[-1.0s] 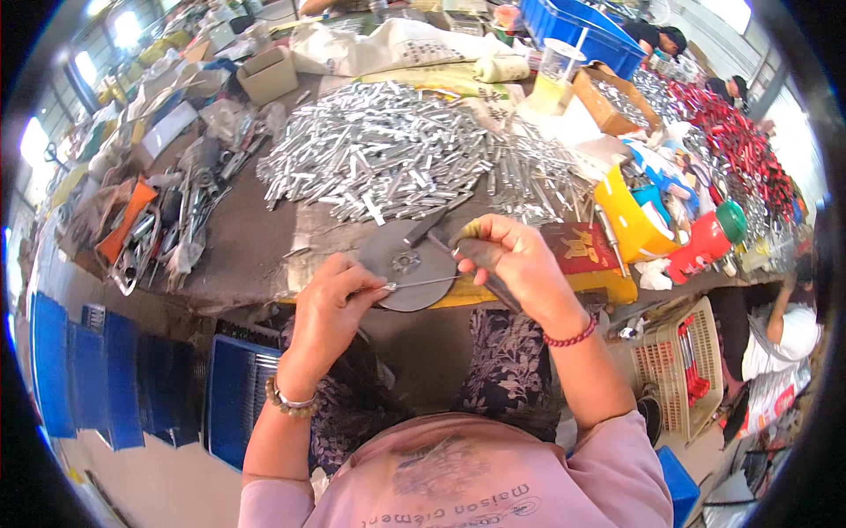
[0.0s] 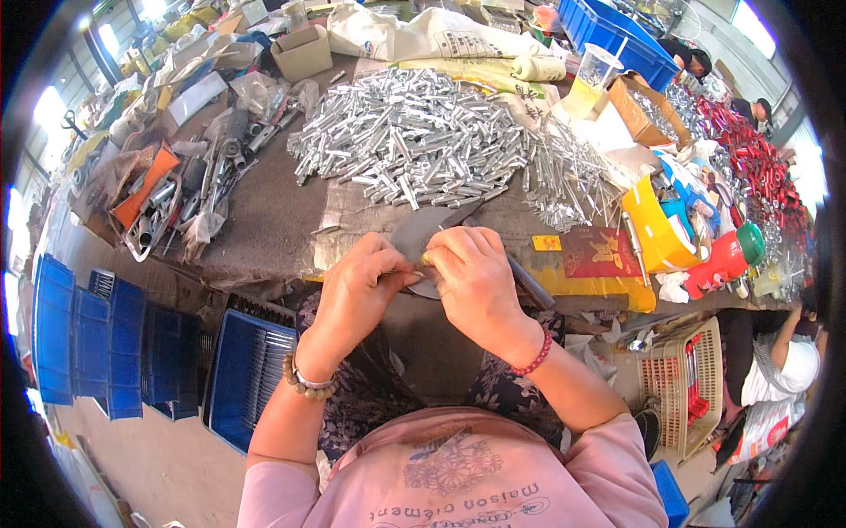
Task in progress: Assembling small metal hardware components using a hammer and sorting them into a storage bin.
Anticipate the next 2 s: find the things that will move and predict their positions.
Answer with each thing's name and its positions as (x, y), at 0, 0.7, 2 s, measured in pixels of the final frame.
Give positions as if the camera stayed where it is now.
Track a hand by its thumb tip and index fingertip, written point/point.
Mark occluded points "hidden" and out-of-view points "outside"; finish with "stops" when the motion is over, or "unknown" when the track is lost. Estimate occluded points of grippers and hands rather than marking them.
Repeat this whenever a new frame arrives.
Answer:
hammer with dark handle: (513, 268) (481, 265) (482, 250)
thin metal rod with silver sleeve: (420, 271) (440, 272) (429, 286)
left hand: (409, 280)/(403, 270) (413, 280)/(408, 269) (405, 292)/(392, 256)
right hand: (438, 271)/(432, 261) (501, 290)/(479, 256) (448, 334)/(452, 322)

